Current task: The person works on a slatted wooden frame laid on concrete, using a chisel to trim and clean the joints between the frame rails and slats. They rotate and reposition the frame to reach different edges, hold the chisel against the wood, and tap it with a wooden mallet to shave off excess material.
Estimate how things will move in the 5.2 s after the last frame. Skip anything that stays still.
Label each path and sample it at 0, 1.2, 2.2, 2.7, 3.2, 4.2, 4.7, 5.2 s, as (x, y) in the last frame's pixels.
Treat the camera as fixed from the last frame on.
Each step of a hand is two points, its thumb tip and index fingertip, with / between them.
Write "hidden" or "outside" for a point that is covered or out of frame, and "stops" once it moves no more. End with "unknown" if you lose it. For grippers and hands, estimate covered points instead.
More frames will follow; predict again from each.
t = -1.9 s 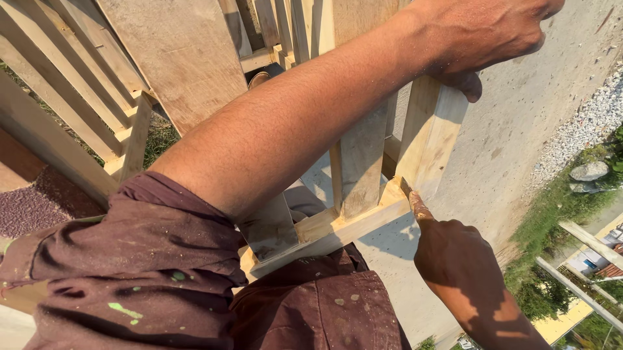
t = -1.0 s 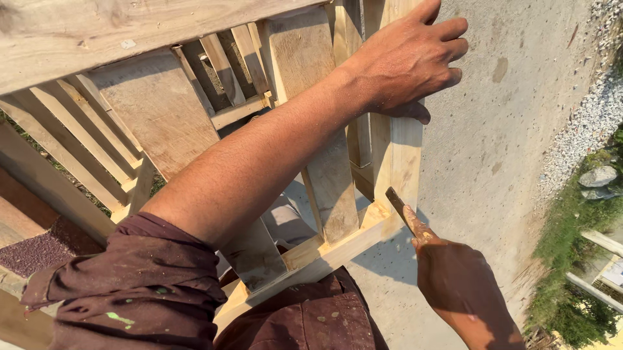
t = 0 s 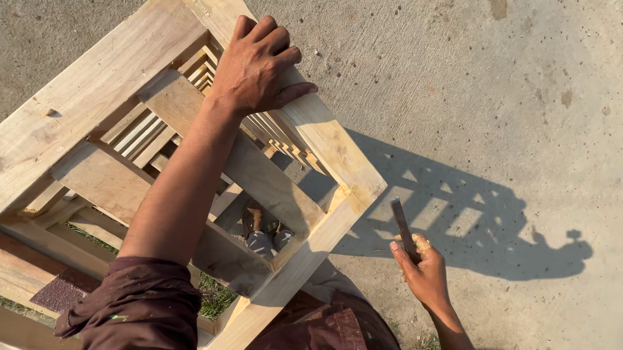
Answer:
flat metal chisel: (405, 233) (275, 322) outside (12, 316) (19, 257) outside (34, 247) (18, 252)
wooden sanding block with maroon sandpaper: (58, 290) (58, 290) (191, 296) outside outside outside outside outside
left hand: (313, 91)/(292, 62) outside/(270, 342) outside unknown
right hand: (396, 243)/(396, 242) (296, 336)/(283, 323) (222, 316)/(221, 282) outside outside outside outside outside

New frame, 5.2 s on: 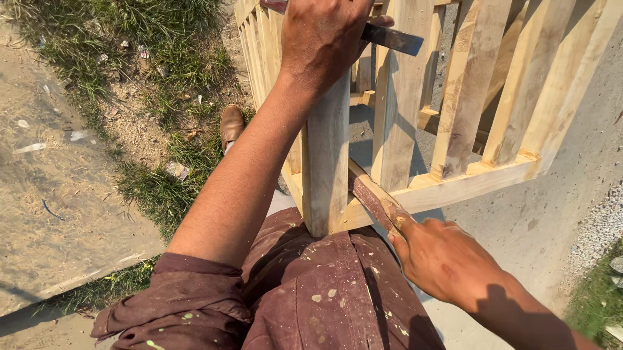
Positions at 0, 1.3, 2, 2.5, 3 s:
flat metal chisel: (350, 26) (343, 33) stops
wooden sanding block with maroon sandpaper: (394, 216) (372, 220) (383, 213) (413, 235) (498, 289)
left hand: (386, 22)/(359, 3) (358, 35)/(342, 17) (375, 34)/(349, 20) (366, 32)/(357, 9) (364, 37)/outside
right hand: (393, 236)/(406, 229) (372, 258)/(386, 239) (386, 248)/(401, 238) (405, 253)/(415, 243) (514, 327)/(518, 296)

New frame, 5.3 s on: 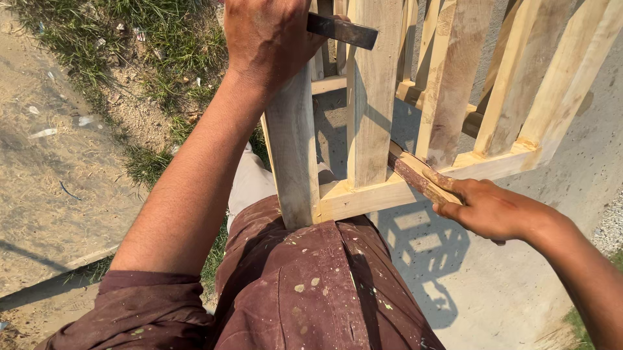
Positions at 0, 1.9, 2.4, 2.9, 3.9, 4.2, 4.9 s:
flat metal chisel: (304, 21) hidden hidden hidden (377, 31) (479, 45) (485, 45)
wooden sanding block with maroon sandpaper: (434, 187) (540, 177) (541, 191) (520, 167) (559, 170) (578, 165) (559, 156)
right hand: (449, 214)/(456, 203) (506, 192)/(522, 195) (529, 208)/(533, 205) (522, 189)/(529, 181) (552, 211)/(544, 197) (569, 195)/(560, 174) (545, 178)/(542, 138)

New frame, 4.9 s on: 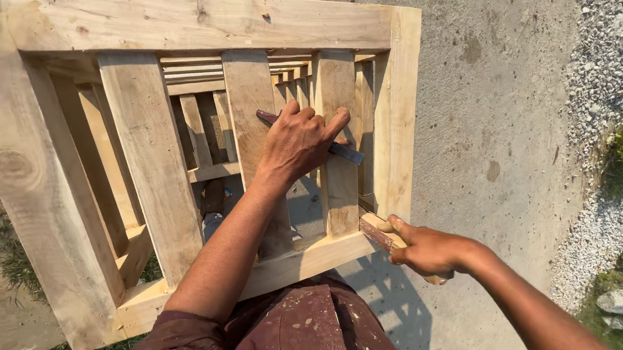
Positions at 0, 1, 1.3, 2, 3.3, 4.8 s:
flat metal chisel: (313, 139) (310, 134) (306, 132) (2, 314) outside (96, 74)
wooden sanding block with maroon sandpaper: (397, 243) (397, 247) (397, 303) (224, 249) (158, 220) (158, 220)
left hand: (337, 132)/(338, 109) (321, 134)/(328, 119) (335, 143)/(321, 120) (26, 304)/(5, 301) outside (222, 33)/(231, 44)
right hand: (402, 265)/(403, 220) (387, 259)/(402, 218) (384, 309)/(405, 276) (225, 279)/(257, 236) outside (73, 55)/(104, 82)

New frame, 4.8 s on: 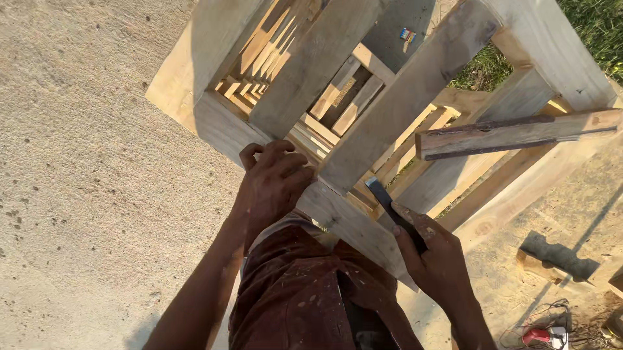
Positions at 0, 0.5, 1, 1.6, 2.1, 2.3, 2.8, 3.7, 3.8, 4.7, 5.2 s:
flat metal chisel: (397, 216) (371, 224) (374, 230) (371, 233) (357, 227) (354, 227) (368, 238) (355, 223) (355, 221) (348, 218) (362, 228)
left hand: (311, 181)/(312, 172) (317, 201)/(317, 182) (317, 193)/(300, 172) (315, 196)/(293, 175) (304, 190)/(291, 171) (304, 190)/(291, 172) (307, 193)/(291, 171) (307, 195)/(292, 173) (307, 194)/(293, 173) (303, 192)/(292, 171) (264, 152)/(256, 127)
right hand: (397, 231)/(398, 209) (373, 235)/(368, 221) (382, 239)/(374, 231) (382, 243)/(373, 236) (370, 240)/(359, 228) (358, 237)/(348, 227) (380, 251)/(371, 240) (365, 232)/(359, 228) (366, 232)/(359, 230) (358, 229)/(353, 227) (361, 238)/(356, 232)

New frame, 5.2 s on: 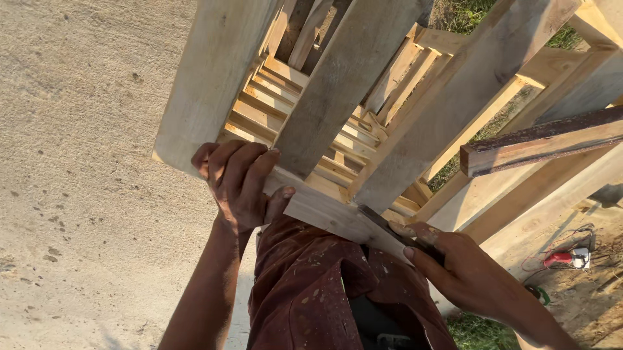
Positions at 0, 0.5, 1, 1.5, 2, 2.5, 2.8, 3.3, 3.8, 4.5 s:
flat metal chisel: (400, 235) (381, 242) (352, 212) (271, 202) (265, 203) (256, 196) (259, 181) (273, 192) (267, 193) (268, 195)
left hand: (295, 193)/(278, 159) (247, 211)/(254, 178) (227, 203)/(234, 163) (212, 102)/(191, 51) (262, 86)/(229, 10) (262, 90)/(231, 15) (256, 86)/(226, 13) stops
right hand: (402, 249)/(393, 237) (382, 257)/(386, 259) (357, 234)/(357, 221) (259, 218)/(270, 210) (259, 218)/(265, 231) (248, 205)/(263, 226) (261, 197)/(271, 218) (262, 190)/(272, 210) (262, 205)/(269, 207) (268, 211)/(278, 229)

